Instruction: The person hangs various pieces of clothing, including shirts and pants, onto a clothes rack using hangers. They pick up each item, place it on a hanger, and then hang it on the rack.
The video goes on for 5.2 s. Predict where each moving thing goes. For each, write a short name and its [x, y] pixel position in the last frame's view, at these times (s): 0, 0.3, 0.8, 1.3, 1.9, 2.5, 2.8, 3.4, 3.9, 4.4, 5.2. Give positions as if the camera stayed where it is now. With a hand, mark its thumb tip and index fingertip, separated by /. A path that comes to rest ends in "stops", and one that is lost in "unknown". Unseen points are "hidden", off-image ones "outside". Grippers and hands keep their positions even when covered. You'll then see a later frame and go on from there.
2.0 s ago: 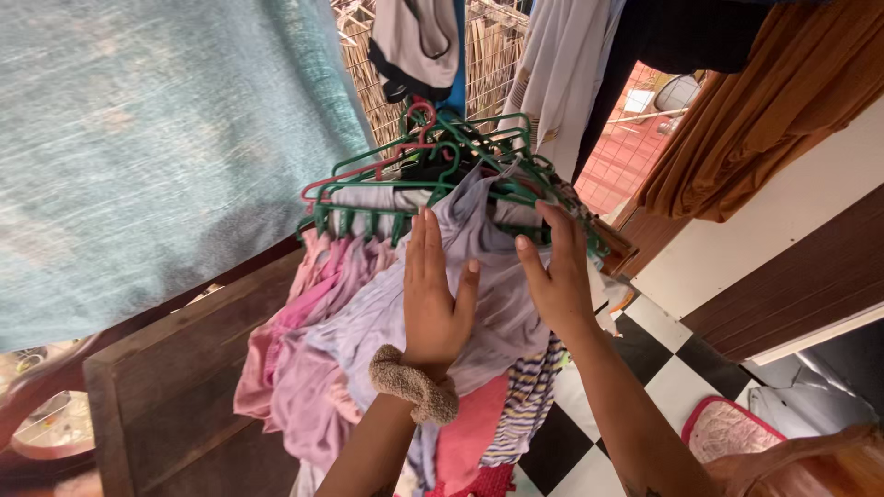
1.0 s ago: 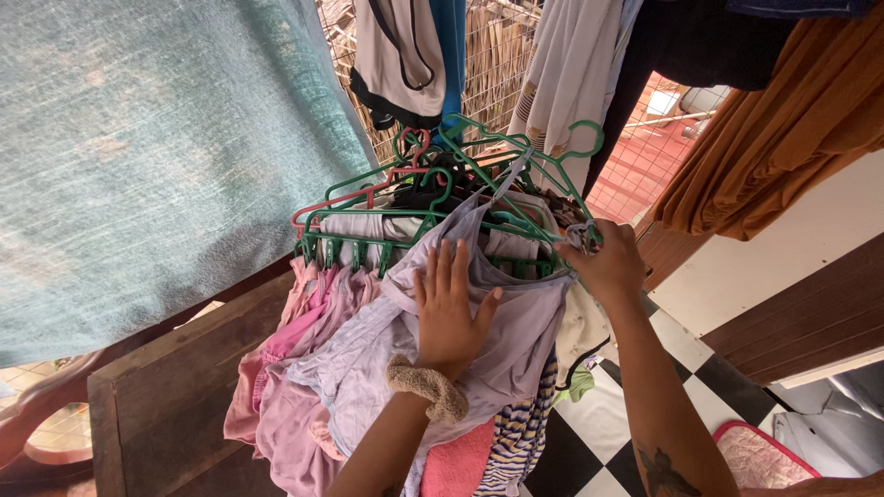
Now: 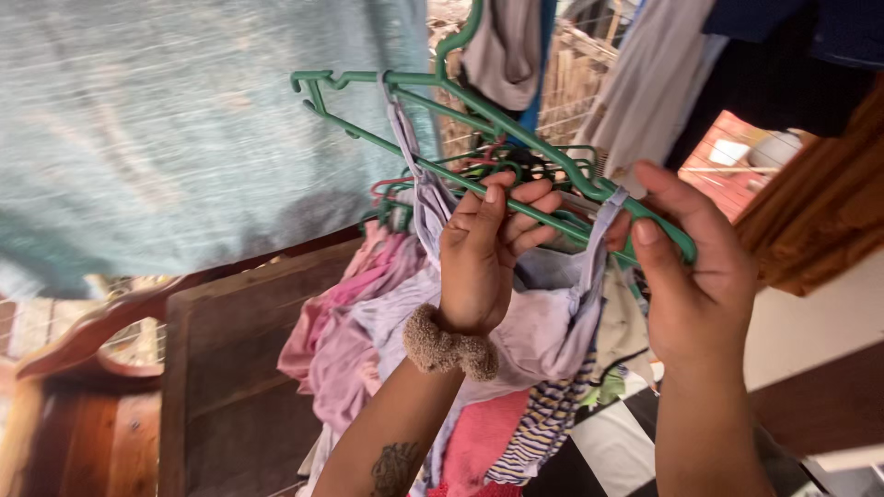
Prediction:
lavender camisole on green hanger: [504, 290] [399, 310] outside outside outside outside outside stops
left hand: [488, 190]/[514, 177] [348, 225]/[369, 197] outside outside outside outside outside outside [412, 310]/[390, 249] [521, 287]/[503, 238] [516, 241]/[502, 202]
right hand: [638, 221]/[641, 176] [444, 218]/[436, 192] outside unknown

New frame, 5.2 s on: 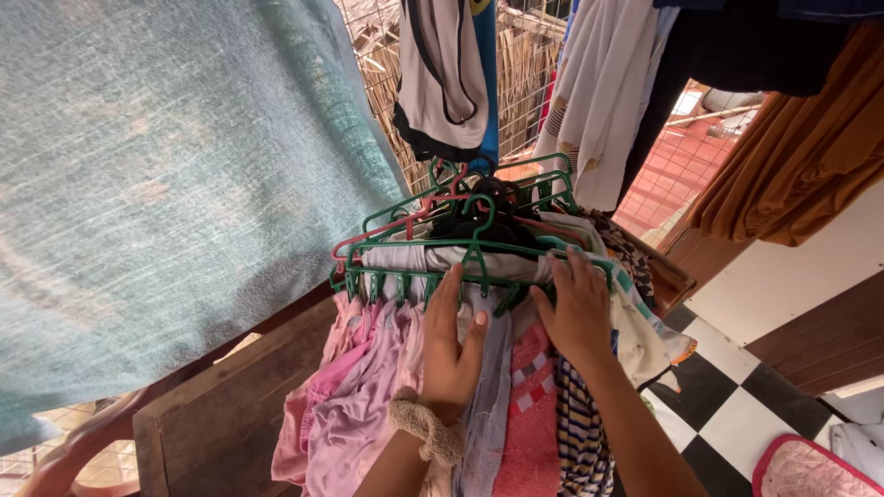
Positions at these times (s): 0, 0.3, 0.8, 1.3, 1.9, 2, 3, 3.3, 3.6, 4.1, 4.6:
green clip hanger with pink and striped clothes: [435, 362] [435, 362] [437, 385] [399, 445] outside outside outside outside outside hidden hidden
left hand: [480, 315]/[456, 270] [485, 318]/[463, 274] [501, 310]/[501, 292] [360, 376]/[373, 363] outside outside unknown
right hand: [533, 288]/[552, 254] [542, 289]/[564, 255] [574, 343]/[558, 327] [534, 428]/[509, 439] outside outside unknown

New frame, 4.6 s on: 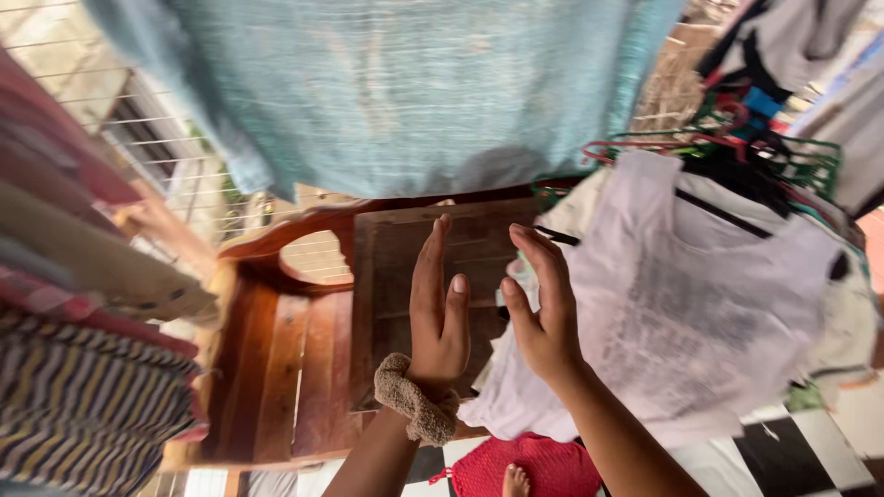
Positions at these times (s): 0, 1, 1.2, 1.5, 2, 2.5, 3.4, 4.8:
white tank top on black hanger: [677, 304] [677, 304] [677, 304] [677, 304] [677, 304] [671, 301] [737, 302] [107, 215]
left hand: [461, 277]/[441, 223] [802, 274]/[778, 226] [812, 270]/[787, 225] [811, 261]/[786, 218] [808, 262]/[792, 229] [793, 274]/[779, 241] [775, 263]/[741, 215] [272, 309]/[208, 278]
right hand: [507, 279]/[516, 236] [854, 274]/[876, 248] [849, 273]/[869, 249] [824, 277]/[852, 255] [825, 282]/[846, 262] [822, 299]/[826, 289] outside [41, 56]/[13, 6]

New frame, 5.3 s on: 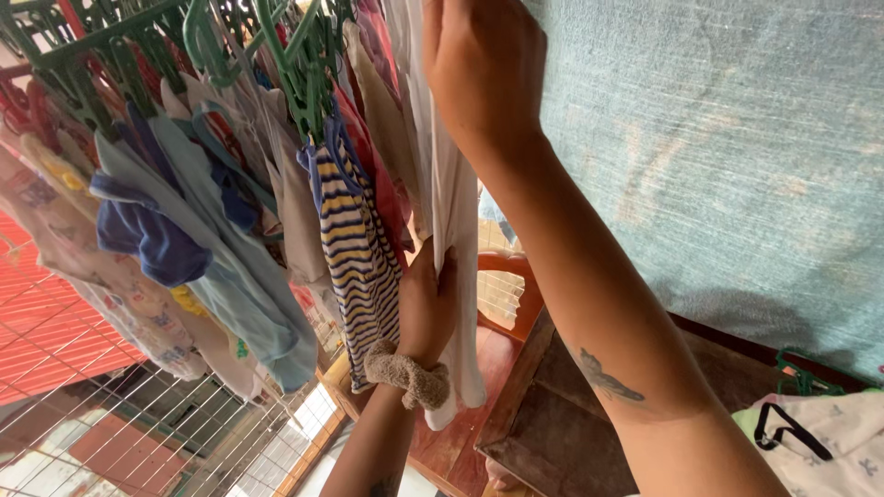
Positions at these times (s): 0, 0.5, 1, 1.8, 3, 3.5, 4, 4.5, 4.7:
white tank top on black hanger: [445, 207] [419, 213] [414, 239] [384, 188] stops
cream bow-print shirt on black hanger: [822, 442] [822, 442] [822, 442] [822, 442] [822, 442] outside outside [723, 428] [638, 346]
left hand: [453, 252]/[454, 242] [428, 238]/[393, 196] [417, 228]/[376, 176] [723, 402]/[715, 322] outside outside outside outside/[821, 359] [760, 388]/[721, 311]
right hand: outside outside [353, 9]/outside [803, 431]/[837, 390] outside outside outside outside/[874, 492] [779, 450]/[760, 396]

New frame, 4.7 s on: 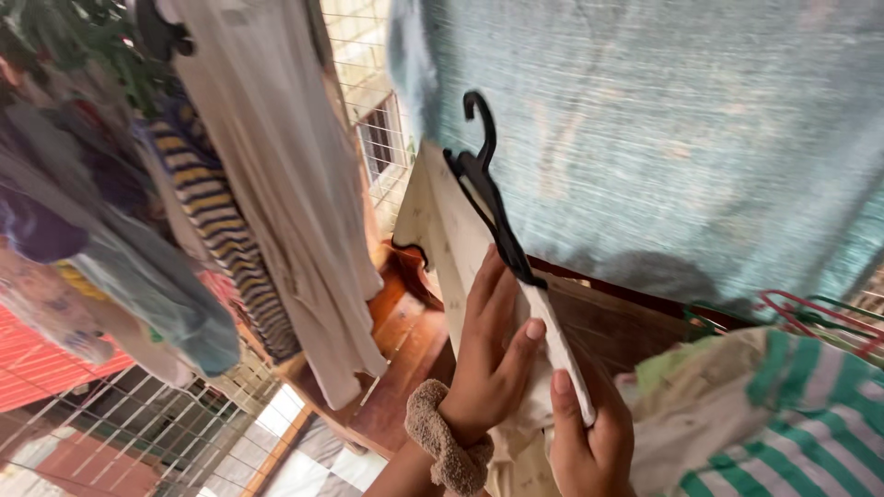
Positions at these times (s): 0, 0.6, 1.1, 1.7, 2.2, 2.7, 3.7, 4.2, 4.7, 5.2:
cream bow-print shirt on black hanger: [483, 304] [355, 125] [327, 92] [297, 131] stops
green striped polo shirt on black hanger: [808, 428] [808, 428] [808, 428] [808, 428] [808, 428] [808, 428] outside [838, 487] [604, 319] [425, 159]
left hand: [537, 322]/[515, 260] [374, 238]/[347, 187] [347, 183]/[315, 138] [398, 236]/[349, 186] [625, 352]/[612, 281] outside outside outside [638, 273]/[602, 219] [437, 208]/[418, 156]
right hand: [560, 375]/[558, 334] [317, 118]/[326, 81] [275, 23]/outside [350, 146]/[390, 96] [653, 349]/[687, 315] outside outside outside [677, 421]/[694, 329] [452, 191]/[460, 136]

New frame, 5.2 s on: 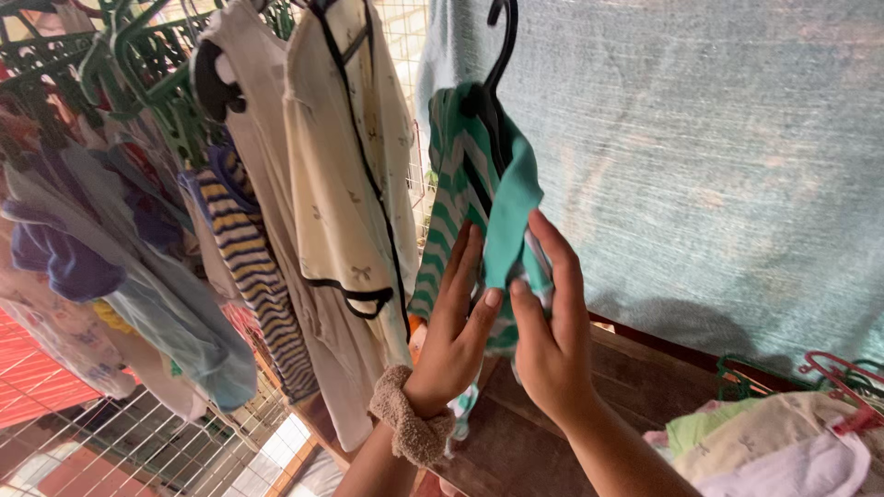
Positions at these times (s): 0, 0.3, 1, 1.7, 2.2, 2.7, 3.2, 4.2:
green striped polo shirt on black hanger: [477, 228] [396, 155] [380, 115] [584, 264] stops
red clip hanger with pale clothes: [808, 442] [808, 442] [808, 442] [808, 442] [808, 442] [808, 442] outside outside
left hand: [496, 291]/[474, 230] [441, 261]/[403, 203] [437, 220]/[382, 163] [578, 363]/[575, 300] outside/[845, 418] outside outside outside/[845, 412]
right hand: [518, 280]/[530, 222] [424, 165]/[423, 105] [391, 100]/[398, 43] [594, 274]/[629, 225] outside outside outside outside

